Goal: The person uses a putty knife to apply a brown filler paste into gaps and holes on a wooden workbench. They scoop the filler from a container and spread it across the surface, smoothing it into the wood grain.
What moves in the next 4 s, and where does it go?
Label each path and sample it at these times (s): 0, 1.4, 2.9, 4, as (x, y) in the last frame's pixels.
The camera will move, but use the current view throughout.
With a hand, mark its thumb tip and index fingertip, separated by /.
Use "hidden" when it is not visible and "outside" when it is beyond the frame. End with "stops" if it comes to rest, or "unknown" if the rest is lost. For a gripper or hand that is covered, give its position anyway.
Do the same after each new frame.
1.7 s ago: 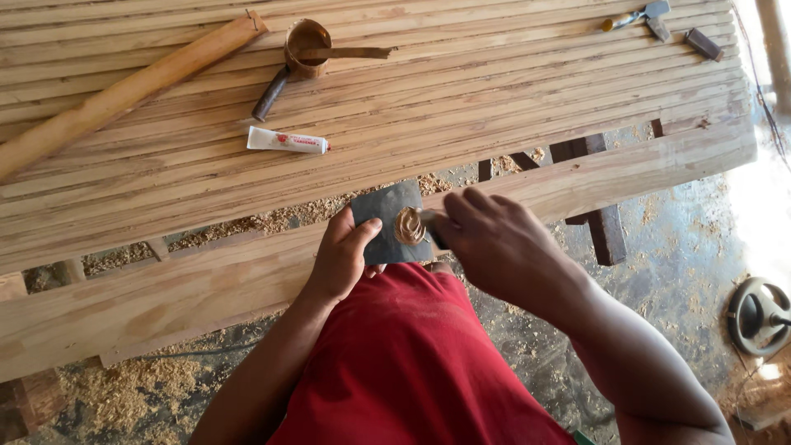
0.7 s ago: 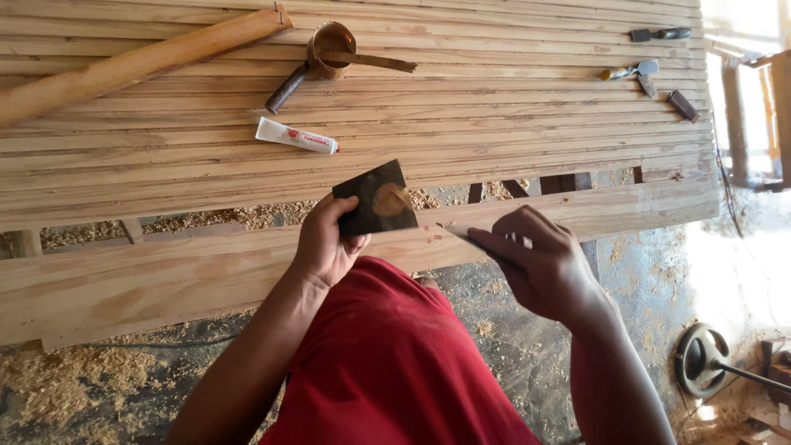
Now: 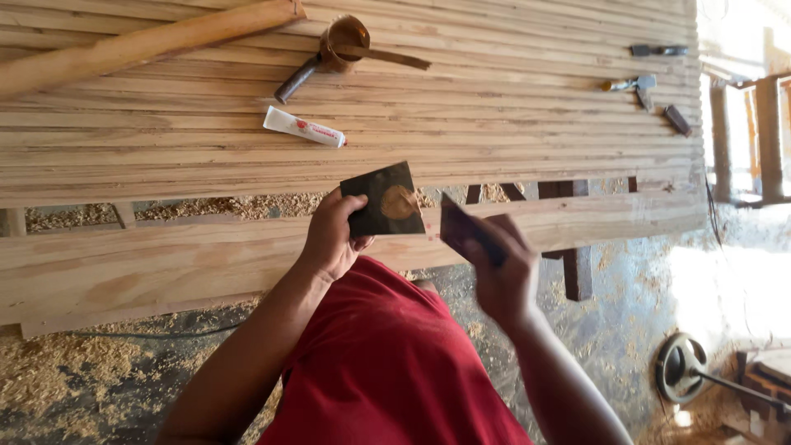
square metal plate with brown filler: (383, 201) (424, 199) (393, 153) (392, 152)
flat metal scraper with black grip: (467, 230) (473, 205) (454, 173) (459, 183)
left hand: (359, 198)/(367, 192) (417, 189)/(416, 191) (382, 155)/(386, 141) (381, 154)/(385, 141)
right hand: (469, 240)/(466, 221) (474, 211)/(464, 207) (464, 172)/(447, 168) (472, 181)/(453, 178)

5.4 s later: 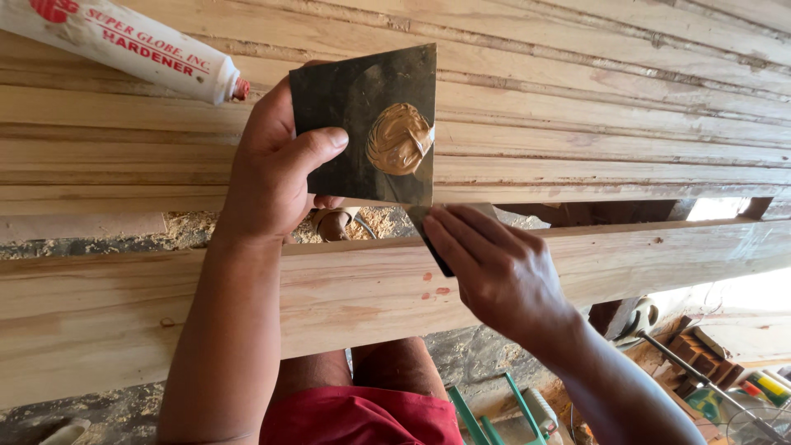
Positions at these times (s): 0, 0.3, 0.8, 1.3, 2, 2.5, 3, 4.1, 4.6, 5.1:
square metal plate with brown filler: (367, 126) (363, 124) (359, 123) (301, 140) (284, 129) (272, 137) (249, 136) (221, 124) (244, 136) (264, 150)
flat metal scraper with black grip: (450, 235) (455, 218) (437, 232) (417, 245) (416, 244) (384, 241) (370, 227) (377, 244) (414, 238) (463, 237)
left hand: (332, 138)/(348, 87) (333, 135)/(353, 84) (327, 133)/(344, 79) (277, 146)/(293, 101) (258, 143)/(272, 97) (241, 151)/(255, 106) (215, 149)/(237, 101) (177, 136)/(207, 82) (203, 147)/(232, 98) (228, 161)/(253, 105)
right hand: (452, 237)/(429, 212) (461, 222)/(434, 202) (440, 239)/(415, 212) (415, 240)/(391, 226) (429, 249)/(396, 229) (382, 238)/(356, 224) (351, 236)/(337, 220) (364, 248)/(345, 236) (403, 239)/(386, 226) (449, 236)/(435, 225)

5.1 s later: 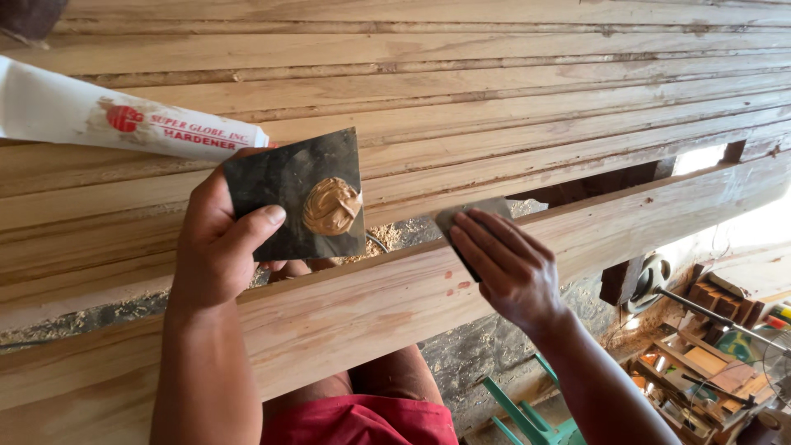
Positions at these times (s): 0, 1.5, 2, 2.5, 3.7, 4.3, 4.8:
square metal plate with brown filler: (298, 197) (279, 189) (276, 244) (240, 260) (169, 240) (216, 249) (158, 225)
flat metal scraper with black grip: (476, 235) (438, 250) (346, 291) (294, 336) (340, 233) (280, 295) (300, 307)
left hand: (273, 212)/(282, 162) (259, 229)/(268, 197) (245, 260)/(256, 211) (217, 264)/(232, 218) (133, 254)/(151, 205) (190, 256)/(208, 202) (130, 243)/(134, 187)
right hand: (463, 237)/(450, 230) (458, 267)/(442, 248) (387, 308)/(343, 288) (316, 344)/(265, 336) (370, 238)/(322, 226) (322, 296)/(259, 288) (307, 303)/(265, 297)

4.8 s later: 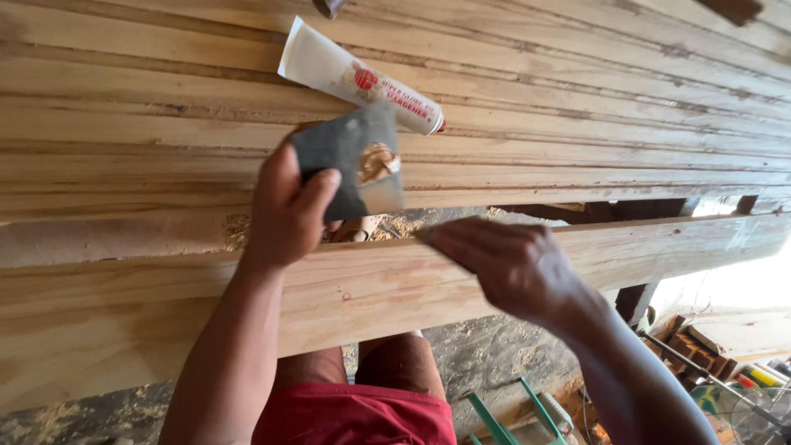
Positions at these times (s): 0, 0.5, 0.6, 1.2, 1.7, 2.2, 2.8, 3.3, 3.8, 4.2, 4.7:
square metal plate with brown filler: (351, 163) (330, 155) (332, 154) (274, 131) (275, 126) (276, 135) (288, 143) (275, 137) (250, 127) (237, 124) (222, 119)
flat metal scraper with black grip: (450, 246) (452, 193) (446, 196) (420, 197) (410, 197) (439, 195) (408, 193) (408, 210) (379, 208) (367, 207) (351, 224)
left hand: (332, 173)/(339, 131) (312, 166)/(319, 129) (311, 167)/(319, 130) (251, 153)/(244, 104) (255, 150)/(249, 101) (254, 155)/(249, 107) (267, 167)/(264, 119) (253, 163)/(243, 113) (228, 157)/(218, 104) (214, 154)/(206, 103) (197, 153)/(183, 100)
right hand: (453, 244)/(425, 233) (472, 201)/(437, 185) (472, 204)/(435, 187) (449, 204)/(409, 183) (439, 206)/(401, 186) (462, 211)/(433, 184) (437, 202)/(396, 177) (416, 216)/(385, 200) (399, 220)/(363, 199) (394, 213)/(359, 193) (370, 232)/(335, 210)

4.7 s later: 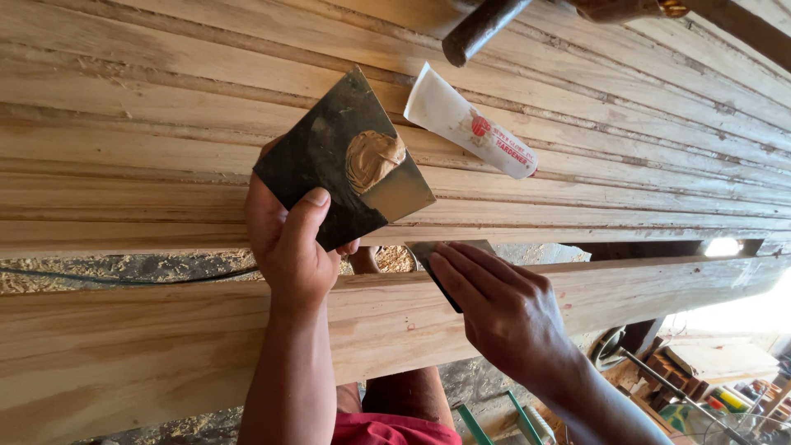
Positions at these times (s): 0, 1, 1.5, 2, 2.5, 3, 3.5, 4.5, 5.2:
square metal plate with brown filler: (344, 162) (311, 151) (312, 148) (316, 151) (327, 178) (259, 106) (260, 140) (221, 115) (224, 115)
flat metal scraper with black grip: (450, 268) (444, 252) (472, 247) (495, 265) (449, 255) (414, 248) (380, 255) (390, 243) (394, 250)
left hand: (319, 195)/(304, 140) (285, 192)/(267, 128) (293, 188)/(274, 133) (296, 191)/(281, 138) (305, 203)/(300, 147) (227, 130)/(232, 70) (227, 150)/(242, 95) (185, 135)/(200, 76) (185, 137)/(202, 77)
right hand: (466, 276)/(436, 255) (460, 265)/(429, 241) (481, 257)/(458, 234) (499, 277)/(477, 256) (457, 256)/(432, 236) (423, 259)/(399, 233) (381, 273)/(361, 240) (401, 253)/(373, 233) (417, 264)/(379, 237)

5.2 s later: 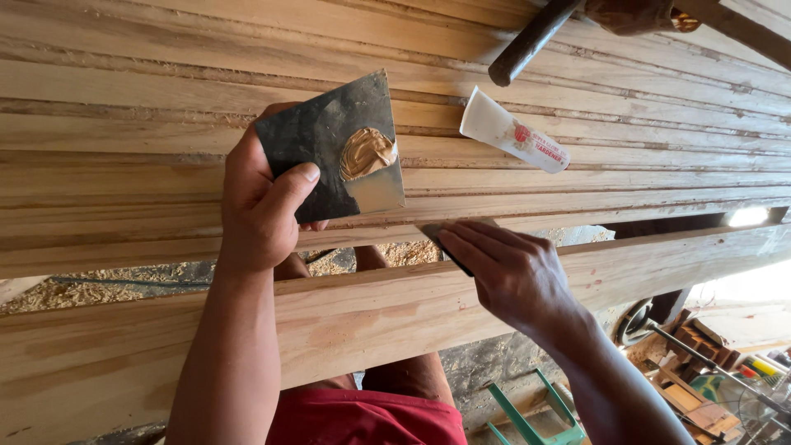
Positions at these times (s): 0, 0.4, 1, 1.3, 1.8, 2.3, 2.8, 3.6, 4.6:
square metal plate with brown filler: (334, 148) (332, 148) (332, 149) (331, 150) (316, 142) (181, 118) (148, 123) (261, 262) (325, 287)
flat metal scraper with black grip: (457, 242) (467, 249) (460, 242) (439, 266) (415, 271) (395, 280) (454, 206) (480, 235) (465, 210)
left hand: (309, 168)/(316, 120) (306, 169)/(315, 123) (307, 167)/(315, 122) (308, 167)/(315, 119) (289, 163)/(293, 114) (157, 151)/(154, 97) (116, 146)/(122, 89) (241, 281)/(251, 235) (301, 298)/(308, 256)
right hand: (477, 253)/(445, 233) (479, 256)/(452, 239) (482, 248)/(450, 230) (455, 272)/(425, 250) (426, 268)/(398, 252) (405, 281)/(375, 264) (467, 205)/(444, 175) (484, 247)/(485, 221) (478, 210)/(474, 192)

